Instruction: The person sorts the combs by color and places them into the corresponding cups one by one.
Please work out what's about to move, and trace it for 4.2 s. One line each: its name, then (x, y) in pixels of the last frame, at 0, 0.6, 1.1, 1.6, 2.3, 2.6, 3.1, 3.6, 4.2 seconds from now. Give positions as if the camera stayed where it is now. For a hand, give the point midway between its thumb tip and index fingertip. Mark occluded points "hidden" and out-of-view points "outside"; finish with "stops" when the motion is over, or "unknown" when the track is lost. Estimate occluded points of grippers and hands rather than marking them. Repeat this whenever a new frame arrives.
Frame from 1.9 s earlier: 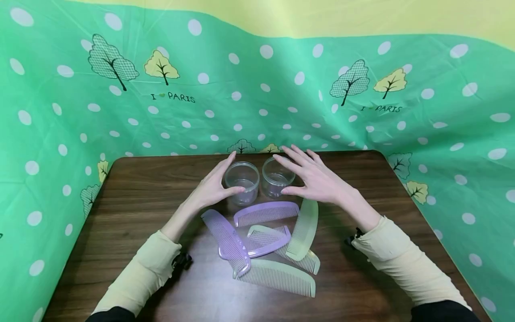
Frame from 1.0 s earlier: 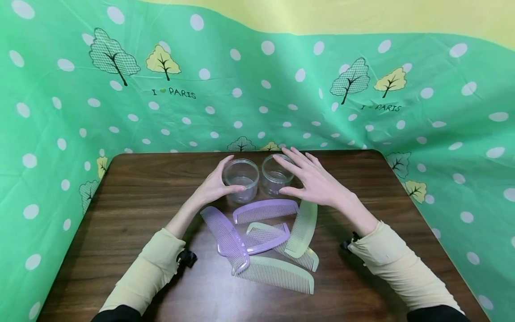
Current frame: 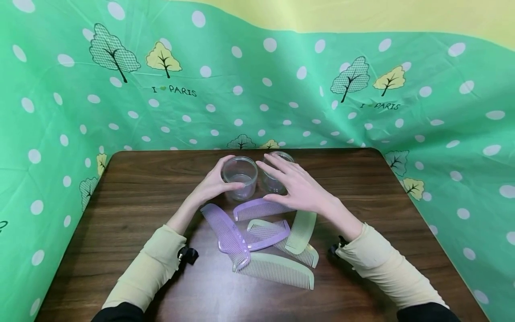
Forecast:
clear glass cup: (240, 177) (231, 177) (228, 175) (226, 175) (226, 176) stops
left hand: (247, 170) (237, 169) (233, 169) stops
right hand: (269, 181) (251, 193) (234, 205) (226, 211) (223, 213) (224, 217) (225, 220) (226, 221) (228, 226)

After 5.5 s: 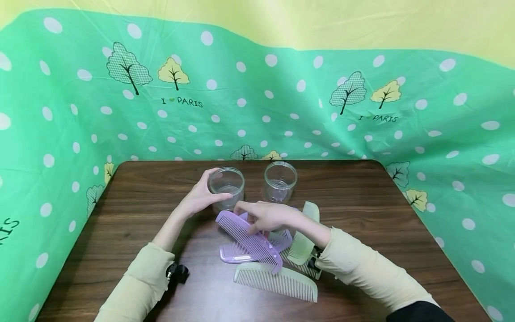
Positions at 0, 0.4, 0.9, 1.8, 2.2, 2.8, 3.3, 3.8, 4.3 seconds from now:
clear glass cup: (227, 187) (224, 190) (221, 195) (223, 199) (224, 200) (226, 202) (227, 204) stops
purple comb: (250, 239) (256, 229) (256, 209) (253, 179) (252, 168) (247, 155) (243, 160) (237, 163) (231, 170)
left hand: (232, 182) (228, 185) (227, 188) (229, 194) (229, 196) (231, 198) stops
right hand: (249, 227) (258, 217) (260, 196) (265, 168) (266, 157) (262, 147) (256, 151) (250, 155) (244, 160)

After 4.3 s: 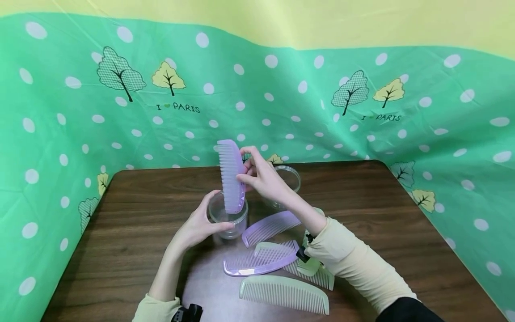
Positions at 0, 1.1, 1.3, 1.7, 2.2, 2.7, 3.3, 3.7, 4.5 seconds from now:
purple comb: (232, 176) (231, 194) (230, 197) stops
right hand: (245, 166) (241, 182) (242, 185) (243, 186) (247, 179) (252, 181) (257, 193) (259, 203) (260, 225)

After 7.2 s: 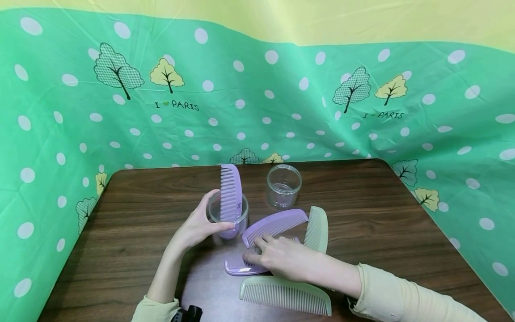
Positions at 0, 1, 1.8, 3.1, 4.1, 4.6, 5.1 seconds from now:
purple comb: (257, 266) (252, 250) (254, 245) (268, 207) (251, 173) (234, 176) (229, 181)
right hand: (263, 262) (263, 251) (273, 242) (277, 204) (265, 174) (250, 176) (243, 181)

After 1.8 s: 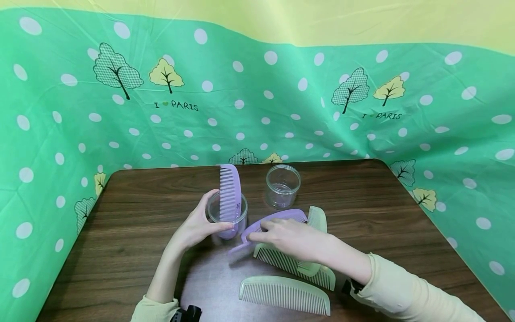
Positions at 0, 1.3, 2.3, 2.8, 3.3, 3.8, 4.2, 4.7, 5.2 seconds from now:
purple comb: (253, 244) (267, 206) (250, 173) (233, 176) (228, 181) (225, 189) (223, 200) stops
right hand: (272, 241) (276, 204) (265, 174) (249, 176) (243, 181) (241, 189) (238, 197) (238, 204) (240, 197)

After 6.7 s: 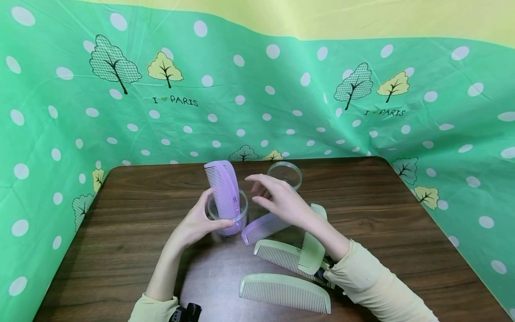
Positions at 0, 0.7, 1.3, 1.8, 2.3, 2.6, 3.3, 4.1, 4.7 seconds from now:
right hand: (256, 190) (265, 200) (272, 212) (275, 224) (276, 227) (275, 225) (276, 224) (278, 217) (281, 217)

